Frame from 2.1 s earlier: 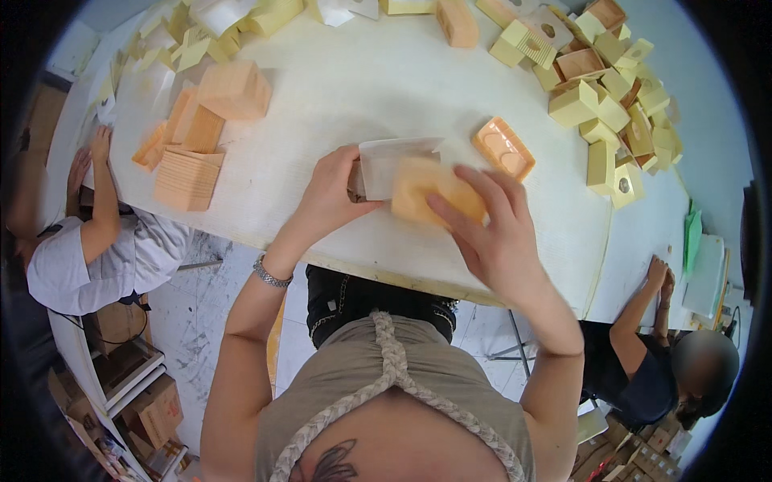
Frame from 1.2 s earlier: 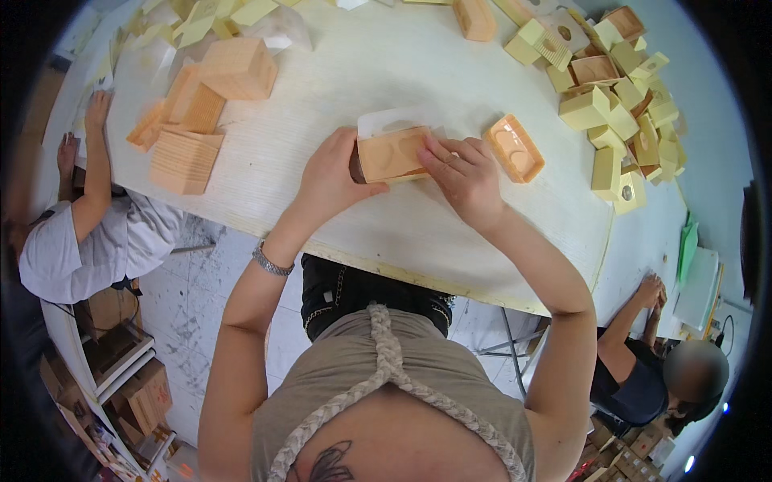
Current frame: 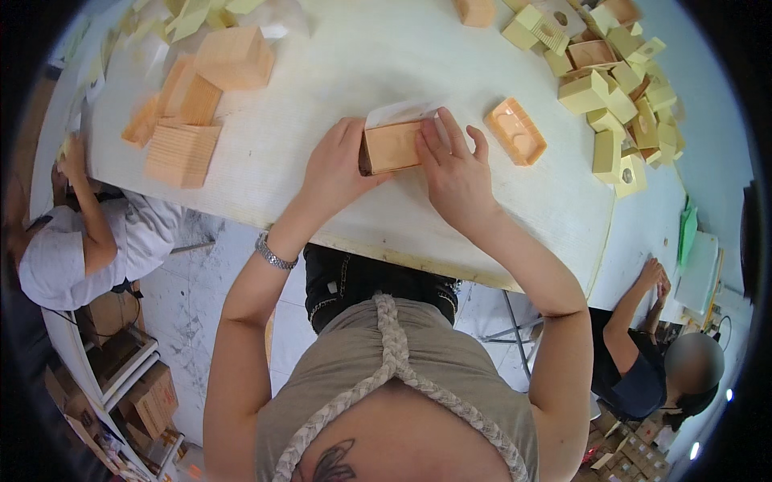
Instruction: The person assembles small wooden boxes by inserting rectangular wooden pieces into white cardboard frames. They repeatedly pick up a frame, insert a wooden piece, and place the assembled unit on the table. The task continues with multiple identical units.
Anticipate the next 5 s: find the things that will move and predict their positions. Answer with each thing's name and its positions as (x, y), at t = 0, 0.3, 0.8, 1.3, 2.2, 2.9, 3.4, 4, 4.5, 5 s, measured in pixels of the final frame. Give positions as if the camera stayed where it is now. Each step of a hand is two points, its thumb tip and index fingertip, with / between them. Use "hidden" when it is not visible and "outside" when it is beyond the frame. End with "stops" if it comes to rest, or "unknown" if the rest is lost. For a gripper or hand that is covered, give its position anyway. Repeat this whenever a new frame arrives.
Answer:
yellow carton with white interior: (398, 137) (401, 137) (521, 76) hidden hidden hidden hidden hidden hidden hidden
yellow carton with white interior: (281, 18) (281, 18) (334, 42) (383, 71) (387, 129) (383, 127) (383, 128) (382, 125) (386, 127) (389, 124)
peach molded insert tray: (397, 146) (401, 143) (521, 84) hidden hidden hidden hidden hidden hidden hidden
peach molded insert tray: (515, 130) (515, 130) (511, 128) (508, 125) (430, 197) (384, 138) (386, 141) (384, 136) stops
left hand: (386, 173)/(367, 128) (381, 175)/(365, 127) (288, 18)/outside (362, 51)/(352, 45) (375, 168)/(356, 96) (376, 178)/(360, 94) (377, 173)/(353, 87) (377, 179)/(348, 95) (377, 174)/(346, 94) (370, 168)/(347, 89)
right hand: (433, 166)/(425, 135) (408, 180)/(395, 144) (516, 100)/(528, 87) (505, 152)/(510, 149) (450, 222)/(435, 190) (406, 159)/(389, 138) (407, 163)/(396, 139) (432, 146)/(423, 120) (426, 143)/(416, 124) (376, 179)/(362, 146)

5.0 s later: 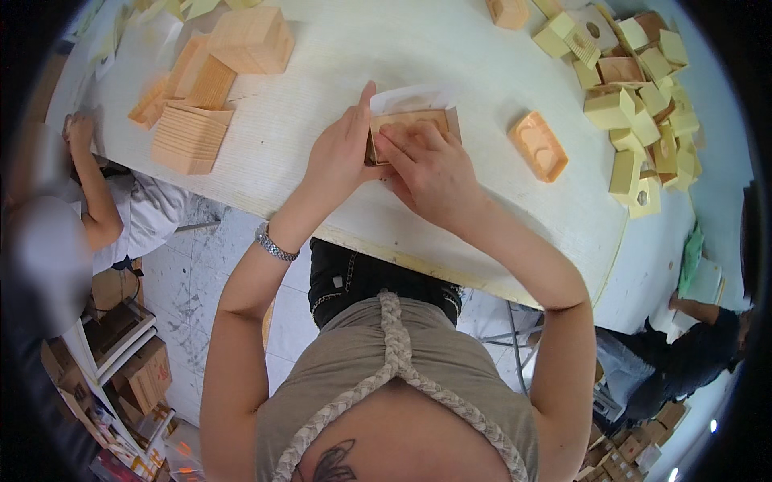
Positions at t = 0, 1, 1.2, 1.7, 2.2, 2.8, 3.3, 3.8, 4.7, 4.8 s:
yellow carton with white interior: (413, 123) (428, 171) hidden hidden hidden hidden hidden hidden hidden hidden
yellow carton with white interior: hidden outside (382, 60) (409, 110) (406, 116) (414, 127) (408, 126) (419, 130) (419, 135) (418, 138)
peach molded insert tray: (410, 133) (431, 181) hidden hidden hidden hidden hidden hidden hidden hidden
peach molded insert tray: (538, 146) (538, 146) (538, 146) (534, 143) (488, 177) (419, 141) (412, 135) (422, 139) (421, 144) (421, 145)
left hand: (388, 165)/(371, 82) outside (346, 65)/(339, 36) (404, 152)/(378, 94) (394, 156)/(372, 95) (399, 177)/(393, 98) (398, 173)/(390, 94) (400, 171)/(392, 103) (398, 175)/(391, 117) (400, 176)/(392, 118)
right hand: (393, 178)/(383, 143) (435, 221)/(425, 197) (536, 151)/(544, 135) (529, 164)/(535, 168) (495, 180)/(503, 158) (444, 166)/(427, 137) (451, 159)/(432, 134) (459, 170)/(442, 144) (461, 145)/(455, 125) (461, 145)/(457, 126)

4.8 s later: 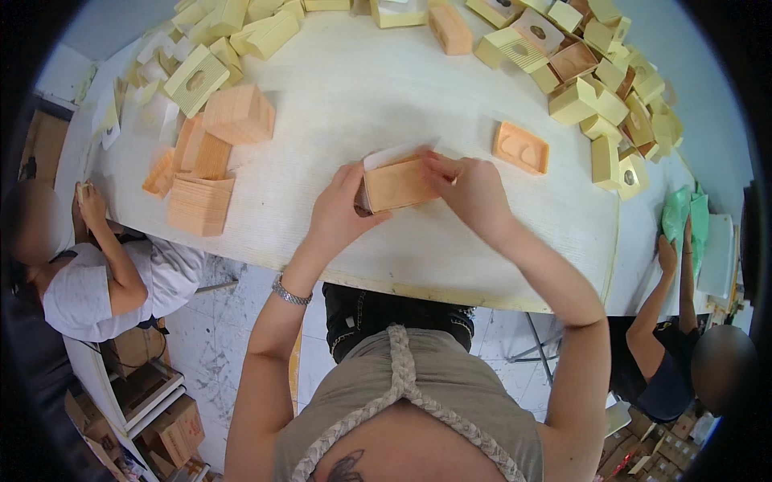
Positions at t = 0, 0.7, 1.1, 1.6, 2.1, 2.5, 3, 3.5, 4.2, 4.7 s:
yellow carton with white interior: hidden hidden hidden (398, 39) (398, 39) (405, 40) (377, 149) (367, 154) (381, 175) (383, 174)
peach molded insert tray: (521, 147) (521, 147) (521, 147) (521, 147) (522, 140) (487, 155) (493, 156) (505, 144) (435, 206) (382, 186)
short stack of peach trays: (521, 148) (521, 148) (521, 148) (521, 148) (520, 143) (481, 158) (487, 159) (493, 156) (506, 146) (506, 146)
left hand: (387, 216)/(370, 165) (392, 222)/(372, 161) (384, 221)/(371, 167) (393, 222)/(375, 170) (234, 84)/(198, 52) (386, 36)/(371, 34) (339, 141)/(336, 134) (332, 145)/(328, 138) (380, 213)/(355, 150) (385, 217)/(361, 157)
right hand: (435, 177)/(428, 160) (429, 199)/(420, 183) (407, 226)/(394, 210) (428, 205)/(421, 183) (518, 152)/(527, 133) (483, 180)/(491, 175) (485, 160)/(502, 164) (509, 138)/(516, 149) (460, 221)/(437, 197) (426, 198)/(404, 181)

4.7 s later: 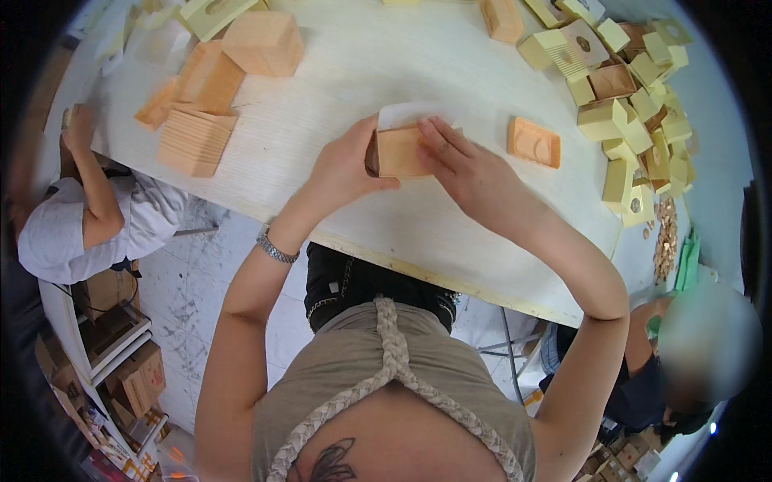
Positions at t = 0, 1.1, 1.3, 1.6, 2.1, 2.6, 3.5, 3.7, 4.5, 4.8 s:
yellow carton with white interior: (408, 140) (409, 140) (411, 139) (405, 143) (663, 52) hidden hidden hidden hidden hidden
yellow carton with white interior: (215, 11) (215, 11) (215, 11) (215, 11) outside outside (383, 113) (413, 124) (443, 143) (440, 143)
peach molded insert tray: (410, 152) (405, 148) (407, 147) (403, 151) (655, 44) hidden hidden hidden hidden hidden
peach molded insert tray: (533, 142) (533, 142) (533, 142) (533, 142) (533, 142) (520, 144) (485, 202) (484, 222) (454, 150) (447, 148)
left hand: (396, 185)/(383, 117) (399, 180)/(373, 127) (397, 180)/(376, 119) (395, 180)/(376, 122) (250, 5)/outside outside (379, 142)/(355, 70) (400, 154)/(388, 100) (422, 181)/(420, 120) (423, 178)/(414, 120)
right hand: (445, 175)/(426, 152) (455, 172)/(449, 149) (444, 183)/(444, 154) (426, 174)/(428, 145) (546, 129)/(554, 113) (497, 168)/(500, 160) (481, 195)/(501, 167) (470, 239)/(490, 198) (478, 180)/(473, 156) (475, 187)/(473, 163)

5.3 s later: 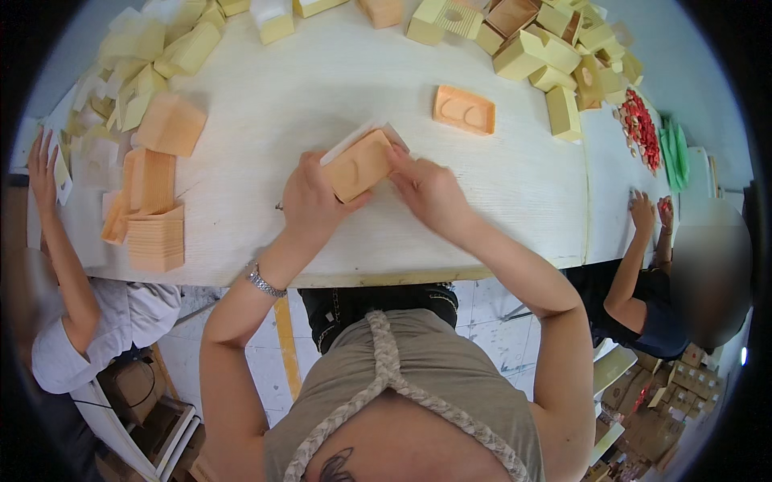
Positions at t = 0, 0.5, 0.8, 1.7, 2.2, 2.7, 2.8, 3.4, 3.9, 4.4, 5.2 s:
yellow carton with white interior: (362, 159) (353, 160) (349, 166) (332, 172) (346, 180) (347, 180) (347, 181) (351, 181) (337, 180) (331, 155) (341, 156)
peach molded insert tray: (359, 166) (363, 164) (357, 171) (346, 172) (350, 181) (350, 180) (350, 181) (353, 180) (346, 182) (350, 163) (354, 163)
left hand: (365, 195)/(331, 157) (353, 195)/(307, 152) (355, 199)/(315, 156) (342, 206)/(301, 163) (362, 196)/(323, 146) (362, 197)/(326, 149) (362, 197)/(326, 150) (361, 198)/(329, 153) (356, 209)/(325, 166) (337, 190)/(308, 148) (350, 178)/(315, 138)
right hand: (397, 183)/(389, 159) (377, 177)/(383, 151) (372, 183)/(375, 169) (366, 205)/(371, 172) (368, 212)/(366, 196) (367, 214)/(358, 190) (366, 215)/(357, 190) (368, 213)/(361, 192) (365, 208)/(358, 186) (352, 190)/(357, 171) (353, 181)/(355, 161)

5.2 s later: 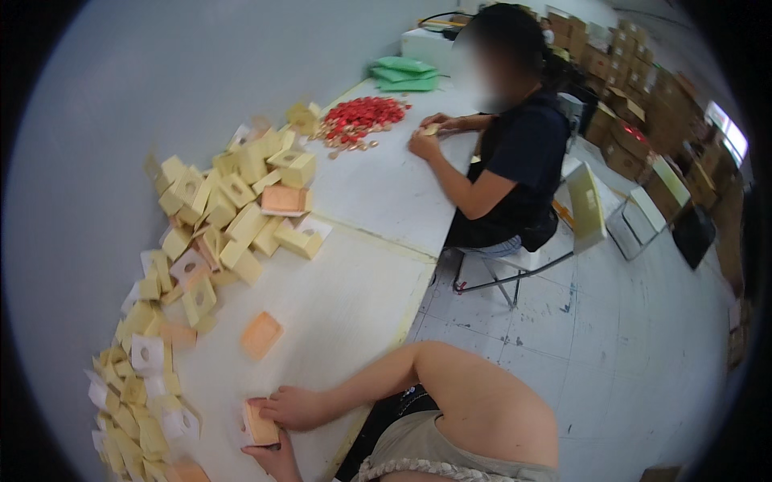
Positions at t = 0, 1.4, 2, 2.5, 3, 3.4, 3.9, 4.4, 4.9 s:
yellow carton with white interior: (259, 423) (272, 414) (291, 261) (294, 235) stops
yellow carton with white interior: (199, 302) (199, 302) (203, 302) (224, 405) (246, 443) (253, 435) (256, 429) (257, 432) (262, 430)
peach molded insert tray: (262, 423) (279, 412) (286, 316) (296, 244) stops
peach molded insert tray: (261, 335) (261, 335) (261, 335) (261, 335) (232, 342) (301, 395) (266, 431) stops
left hand: (278, 425)/(245, 426) (276, 430)/(246, 415) (214, 322)/(202, 314) (252, 414)/(215, 414) (273, 447)/(229, 459) (284, 439)/(233, 445) (293, 437)/(239, 432) (293, 436)/(242, 435) (296, 433)/(249, 438)
right hand: (283, 424)/(271, 415) (303, 402)/(294, 398) (308, 296)/(312, 287) (288, 333)/(277, 330) (257, 352)/(253, 340) (323, 393)/(292, 383) (284, 424)/(262, 430) (288, 412)/(269, 420) (290, 409)/(266, 406)

